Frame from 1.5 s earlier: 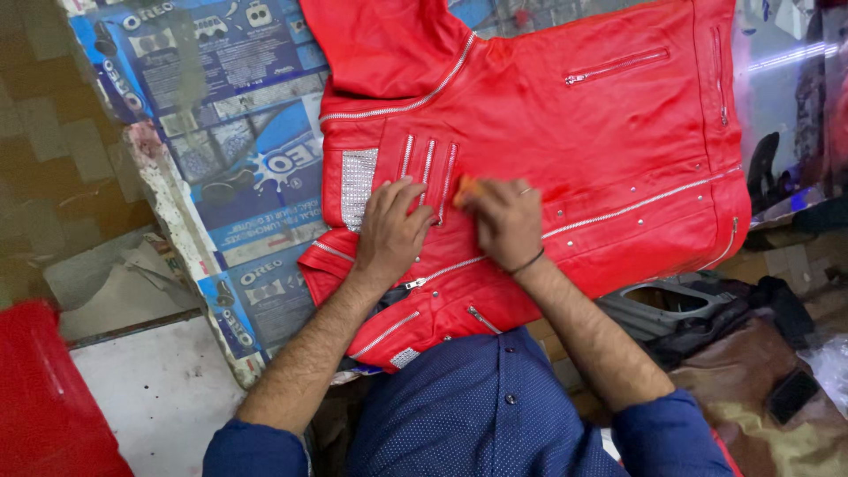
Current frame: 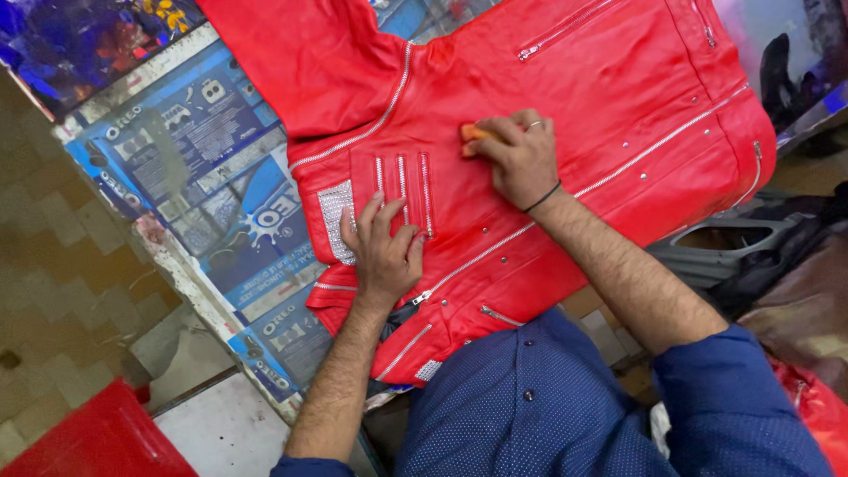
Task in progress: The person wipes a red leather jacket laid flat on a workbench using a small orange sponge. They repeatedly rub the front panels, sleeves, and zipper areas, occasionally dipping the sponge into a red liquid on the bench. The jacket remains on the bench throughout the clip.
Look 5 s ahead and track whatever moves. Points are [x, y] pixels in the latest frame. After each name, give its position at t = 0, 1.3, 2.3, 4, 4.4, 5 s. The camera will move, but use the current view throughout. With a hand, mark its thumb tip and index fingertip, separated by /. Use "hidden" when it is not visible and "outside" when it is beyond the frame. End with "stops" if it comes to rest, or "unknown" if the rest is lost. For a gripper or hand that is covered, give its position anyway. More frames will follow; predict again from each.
small orange sponge: [474, 135] [467, 123] [467, 98] outside outside outside
left hand: [422, 236]/[417, 234] [409, 239]/[404, 236] [443, 271]/[400, 245] unknown
right hand: [480, 165]/[461, 161] [478, 137]/[465, 131] [491, 104]/[474, 110] outside outside outside

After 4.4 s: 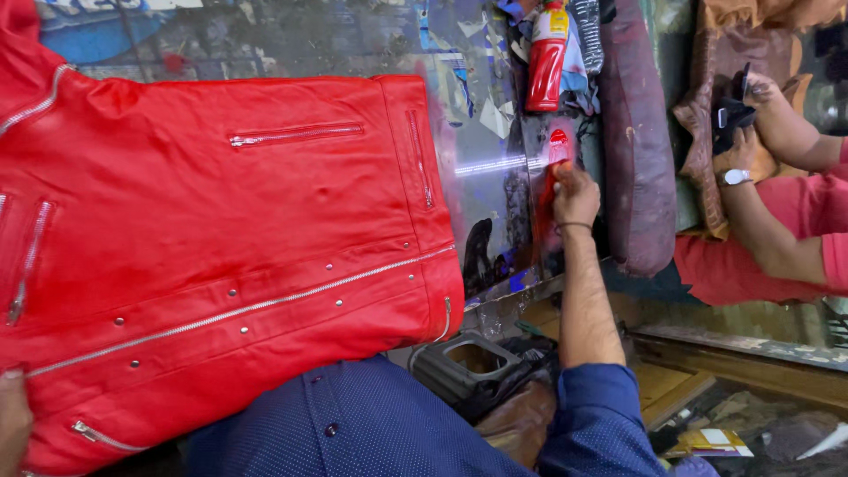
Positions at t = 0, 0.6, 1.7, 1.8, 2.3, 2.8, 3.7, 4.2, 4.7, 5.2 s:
small orange sponge: [562, 170] [544, 220] [207, 264] [161, 233] [4, 236] [102, 160] outside outside outside outside
left hand: [40, 352]/[15, 346] outside outside outside outside outside outside outside outside outside
right hand: [563, 176]/[567, 166] [541, 212]/[550, 207] [211, 282]/[227, 245] [178, 258]/[156, 239] [45, 237]/outside [112, 194]/[78, 169] outside outside outside outside

